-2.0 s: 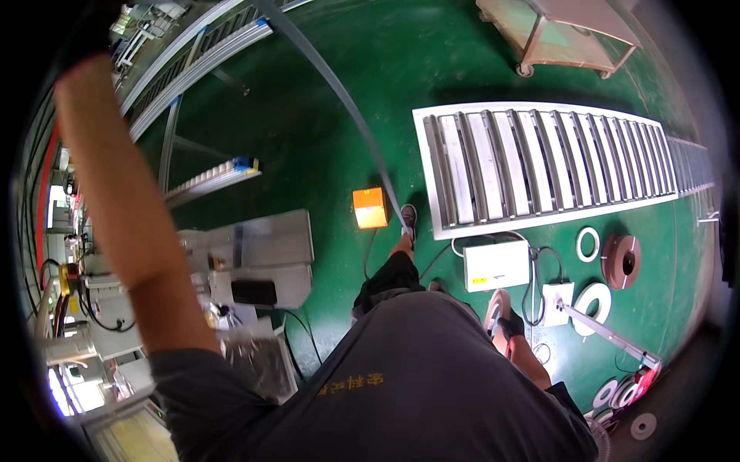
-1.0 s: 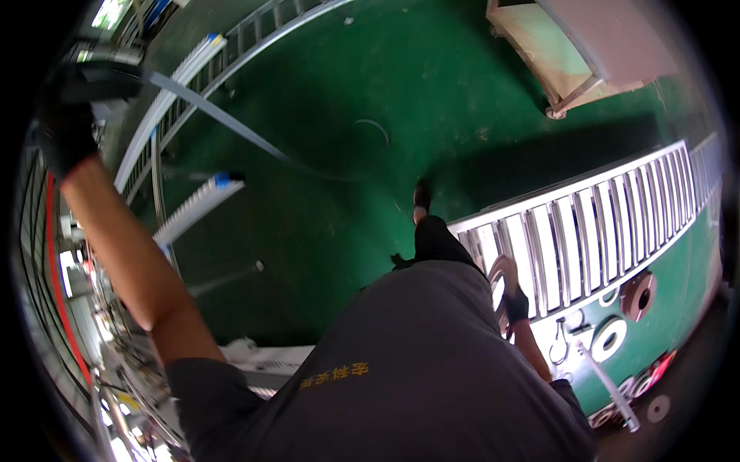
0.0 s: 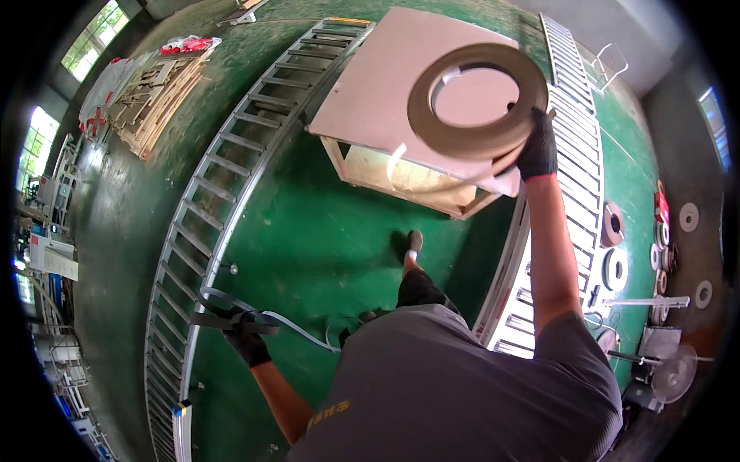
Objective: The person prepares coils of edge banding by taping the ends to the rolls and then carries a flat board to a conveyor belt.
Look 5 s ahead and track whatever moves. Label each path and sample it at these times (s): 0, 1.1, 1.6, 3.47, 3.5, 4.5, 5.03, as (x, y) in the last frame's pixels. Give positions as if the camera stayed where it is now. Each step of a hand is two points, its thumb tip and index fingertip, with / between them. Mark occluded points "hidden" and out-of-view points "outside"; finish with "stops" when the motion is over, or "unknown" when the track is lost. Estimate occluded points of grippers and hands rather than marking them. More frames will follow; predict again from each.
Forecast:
beige edge banding coil: (478, 102) (439, 114) (446, 106) (446, 106) (446, 106) hidden hidden
dark grey edge banding coil: (231, 318) (278, 128) (370, 80) (375, 81) (375, 81) hidden hidden
grey edge banding strip: hidden hidden hidden (498, 193) (501, 188) (572, 340) (603, 417)
red utility knife: hidden (456, 173) (401, 106) (451, 174) (455, 168) (393, 371) outside
left hand: (244, 316)/(229, 308) (299, 122)/(299, 126) (385, 77)/(387, 73) (418, 166)/(433, 154) (425, 175)/(440, 170) (603, 278)/(598, 283) (599, 410)/(595, 409)
right hand: (534, 110)/(523, 101) (455, 139)/(461, 140) (384, 95)/(385, 91) (483, 172)/(479, 171) (484, 167)/(480, 167) (411, 382)/(411, 378) outside

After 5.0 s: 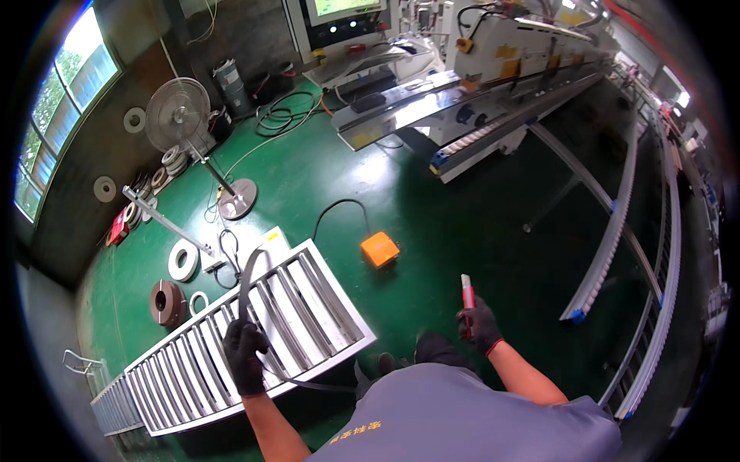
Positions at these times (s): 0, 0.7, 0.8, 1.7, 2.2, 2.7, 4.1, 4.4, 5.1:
grey edge banding strip: (245, 295) (279, 204) (278, 194) (280, 106) (279, 99) (280, 100) (286, 87) (290, 78) (331, 60)
red utility knife: (467, 298) (398, 153) (379, 155) (267, 109) (256, 111) (254, 110) (277, 94) (274, 84) (317, 33)
left hand: (248, 325)/(253, 328) (283, 231)/(286, 235) (282, 221)/(284, 221) (265, 115)/(269, 121) (259, 101)/(262, 108) (257, 99)/(258, 110) (278, 88)/(280, 96) (284, 77)/(283, 84) (323, 33)/(323, 37)
right hand: (465, 311)/(464, 297) (402, 166)/(391, 159) (386, 165)/(377, 163) (270, 114)/(276, 119) (374, 5)/outside (378, 8)/(382, 1) (400, 27)/(413, 19) (342, 182)/(350, 191) (329, 90)/(333, 94)

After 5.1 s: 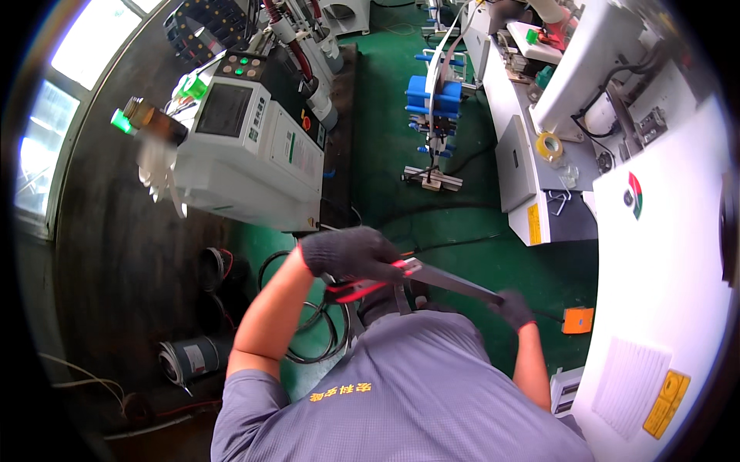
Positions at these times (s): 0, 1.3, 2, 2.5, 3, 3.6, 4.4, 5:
grey edge banding strip: (451, 283) (395, 37) outside outside outside (412, 0) outside (400, 0)
red utility knife: (368, 285) (373, 24) outside outside outside outside outside outside
white edge banding strip: (441, 64) (441, 64) (441, 64) (468, 39) (458, 82) (429, 113) (437, 151) (453, 91)
left hand: (404, 278)/(391, 272) (386, 23)/(385, 30) outside outside outside outside outside outside
right hand: (488, 312)/(493, 306) (395, 45)/(387, 51) (445, 8)/(455, 8) (454, 19)/(469, 28) (442, 61)/(442, 61) (422, 84)/(418, 85) (441, 96)/(441, 98) (448, 75)/(458, 76)

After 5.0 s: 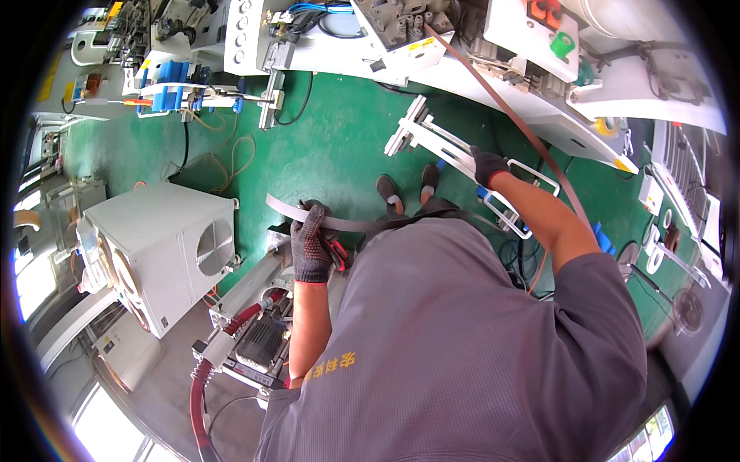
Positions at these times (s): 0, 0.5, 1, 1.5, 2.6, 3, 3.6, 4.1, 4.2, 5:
grey edge banding strip: (347, 225) (353, 224) (379, 206) (463, 199) (421, 218) (375, 233) (353, 247) (340, 228) (338, 226) (346, 162)
red utility knife: (335, 252) (340, 251) (362, 219) (447, 187) (408, 221) (362, 241) (345, 256) (330, 238) (327, 236) (339, 180)
white edge banding strip: (457, 148) (460, 128) (477, 136) (514, 163) (475, 141) (443, 116) (465, 133) (502, 170) (506, 175) (484, 160)
left hand: (319, 209)/(318, 207) (323, 206)/(323, 205) (350, 178)/(351, 178) (430, 162)/(430, 167) (398, 191)/(403, 189) (348, 207)/(353, 201) (323, 221)/(329, 214) (312, 199)/(316, 190) (311, 197)/(315, 189) (341, 138)/(336, 138)
right hand: (479, 169)/(473, 148) (495, 160)/(485, 138) (516, 166)/(511, 144) (544, 215)/(549, 191) (495, 177)/(498, 157) (459, 146)/(463, 127) (511, 173)/(506, 153) (561, 218)/(556, 197) (566, 224)/(561, 203) (365, 189)/(369, 190)

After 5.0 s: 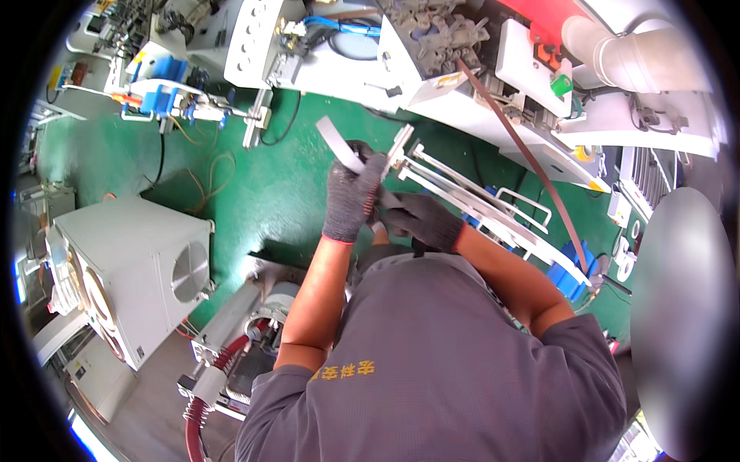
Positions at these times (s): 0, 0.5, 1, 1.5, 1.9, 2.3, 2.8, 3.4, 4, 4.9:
grey edge banding strip: (376, 187) (405, 162) (392, 148) (387, 144) (409, 128) (441, 126) (438, 125) (449, 125) (450, 130) (485, 183)
red utility knife: (372, 206) (365, 105) (391, 112) (373, 98) (386, 72) (336, 76) (323, 125) (348, 128) (287, 148) hidden
left hand: (378, 161)/(370, 162) (398, 128)/(396, 110) (396, 115)/(394, 107) (382, 104)/(381, 95) (395, 76)/(392, 70) (356, 76)/(353, 82) (362, 82)/(361, 90) (376, 84)/(378, 93) (304, 106)/(305, 113) (331, 115)/(330, 117)
right hand: (392, 215)/(392, 216) (459, 198)/(442, 194) (430, 147)/(421, 134) (419, 138)/(414, 125) (449, 145)/(447, 125) (461, 128)/(458, 118) (453, 125)/(456, 128) (449, 123)/(453, 122) (450, 124)/(454, 123) (471, 149)/(479, 142)

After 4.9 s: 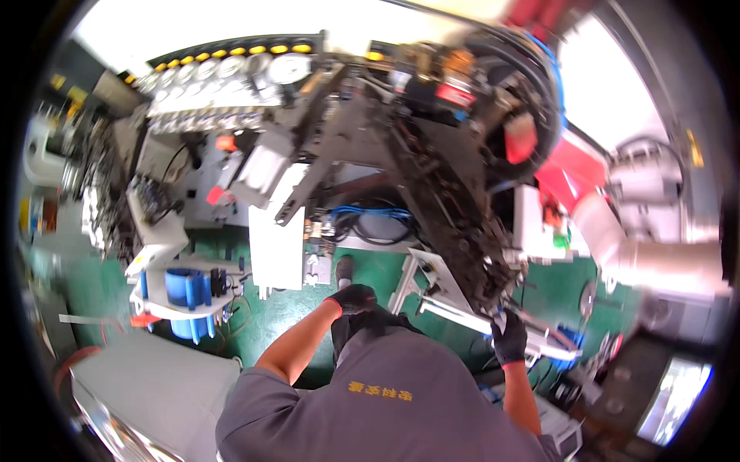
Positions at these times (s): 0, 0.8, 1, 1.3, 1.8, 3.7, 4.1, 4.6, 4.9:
grey edge banding strip: (501, 320) (475, 319) (475, 319) (475, 319) (475, 319) hidden hidden hidden hidden
red utility knife: hidden (466, 419) (478, 429) (517, 406) (570, 364) hidden hidden hidden hidden
green tape roll: (561, 239) (526, 198) (515, 208) (512, 177) (581, 295) hidden (642, 263) (652, 226) (653, 192)
left hand: (374, 306)/(370, 304) (529, 212)/(538, 200) (518, 206)/(526, 201) (521, 187)/(530, 175) (585, 308)/(587, 299) (625, 288)/(624, 280) (640, 261)/(637, 260) (644, 228)/(643, 228) (649, 195)/(648, 196)
right hand: (498, 325)/(503, 316) (455, 417)/(460, 413) (467, 425)/(470, 423) (510, 408)/(508, 407) (563, 370)/(560, 368) (629, 284)/(631, 274) (645, 268)/(645, 256) (655, 230)/(653, 223) (655, 199)/(655, 189)

